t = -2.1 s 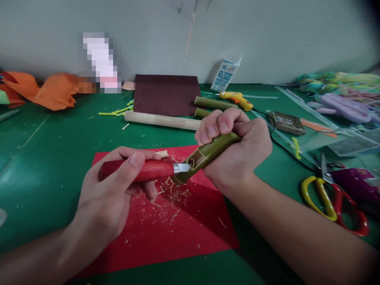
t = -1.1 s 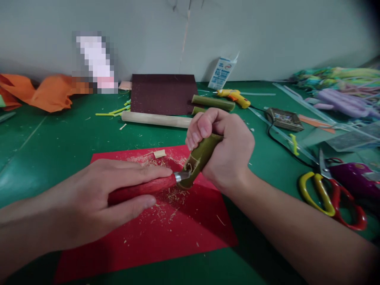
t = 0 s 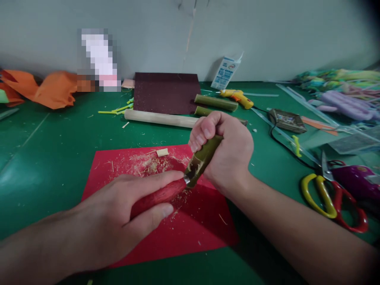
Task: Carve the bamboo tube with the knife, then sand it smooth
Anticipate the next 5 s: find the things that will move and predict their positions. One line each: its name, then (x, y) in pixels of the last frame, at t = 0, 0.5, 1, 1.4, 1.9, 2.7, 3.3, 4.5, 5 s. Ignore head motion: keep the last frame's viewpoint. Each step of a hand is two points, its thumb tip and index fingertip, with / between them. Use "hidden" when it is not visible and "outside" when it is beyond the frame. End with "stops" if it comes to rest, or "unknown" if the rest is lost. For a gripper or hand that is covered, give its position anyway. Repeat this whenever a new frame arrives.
red-handled carving knife: (163, 195) (167, 176) (156, 188) (151, 190) (157, 189) (153, 200) hidden (150, 198) (163, 244)
green bamboo tube with carved notch: (202, 159) (204, 158) (206, 162) (209, 171) (210, 173) (215, 173) (211, 168) (218, 167) (210, 173)
left hand: (163, 208)/(177, 173) (164, 179)/(172, 162) (164, 194)/(167, 172) (168, 197)/(168, 171) (165, 197)/(166, 170) (173, 215)/(176, 186) unknown
right hand: (211, 122)/(214, 136) (217, 126)/(226, 138) (220, 125)/(228, 140) (220, 132)/(232, 150) (221, 128)/(232, 146) (212, 154)/(222, 170) (226, 129)/(239, 140) (238, 117)/(240, 148) (213, 153)/(208, 161)

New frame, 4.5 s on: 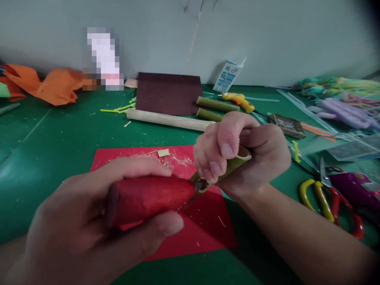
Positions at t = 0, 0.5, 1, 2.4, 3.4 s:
red-handled carving knife: (156, 198) (168, 243) hidden (116, 158) (129, 171)
green bamboo tube with carved notch: (222, 169) (213, 175) (205, 169) (177, 186) (190, 194)
left hand: (166, 214)/(163, 175) (180, 248)/(196, 203) (71, 145)/(88, 152) (123, 163)/(130, 153) unknown
right hand: (244, 121)/(245, 152) (218, 155)/(213, 163) (218, 144)/(204, 144) (182, 142)/(172, 139) (183, 142)/(179, 122)

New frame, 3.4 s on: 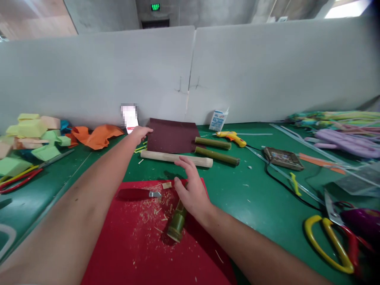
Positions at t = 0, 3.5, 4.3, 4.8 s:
maroon sandpaper sheet: (172, 135) (162, 151) (157, 144) (161, 148)
scissors with yellow and red handles: (338, 231) hidden (225, 247) (224, 243)

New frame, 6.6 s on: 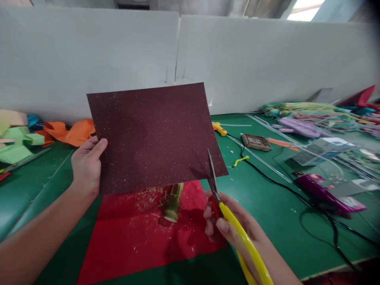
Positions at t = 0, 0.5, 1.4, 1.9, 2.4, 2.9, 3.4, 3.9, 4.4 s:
maroon sandpaper sheet: (156, 138) (155, 138) (156, 137) (156, 137) (156, 136) (157, 138) (157, 137) (160, 139) (163, 144)
scissors with yellow and red handles: (221, 210) (221, 210) (220, 206) (220, 208) (221, 206) stops
left hand: (108, 141)/(106, 136) (108, 141)/(106, 136) (112, 141)/(108, 138) (111, 142)/(107, 141) (113, 143)/(110, 141) (114, 143)/(111, 140) (114, 143)/(111, 139) (115, 144)/(113, 141) (117, 145)/(116, 142)
right hand: (219, 213)/(213, 197) (215, 214)/(208, 197) (222, 221)/(212, 191) (212, 209)/(203, 193) (215, 209)/(209, 192) (215, 204)/(205, 192) (216, 208)/(208, 193) (226, 208)/(216, 197) (219, 206)/(214, 207)

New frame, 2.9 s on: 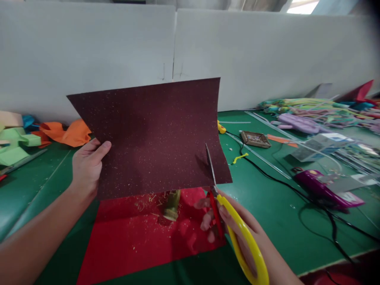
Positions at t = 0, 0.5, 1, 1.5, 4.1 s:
maroon sandpaper sheet: (157, 138) (156, 137) (159, 138) (163, 143) hidden
right hand: (217, 204)/(207, 192) (218, 209)/(209, 193) (229, 209)/(218, 197) (222, 207)/(216, 207) (223, 216)/(229, 186)

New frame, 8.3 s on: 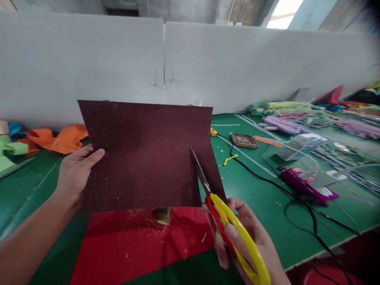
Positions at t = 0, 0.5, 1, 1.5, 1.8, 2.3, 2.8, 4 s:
maroon sandpaper sheet: (148, 157) (148, 157) (156, 163) (162, 166) (159, 164) (165, 172) hidden (167, 184)
left hand: (106, 151)/(104, 146) (106, 151)/(104, 148) (114, 156)/(113, 152) (120, 160)/(119, 157) (120, 160)/(119, 156) (122, 162)/(122, 157) unknown
right hand: (224, 219)/(229, 211) (229, 219)/(218, 190) (227, 220)/(215, 193) (221, 222)/(219, 196) (219, 216)/(218, 195) (219, 233)/(217, 194) (216, 213)/(216, 192) (219, 215)/(220, 191)

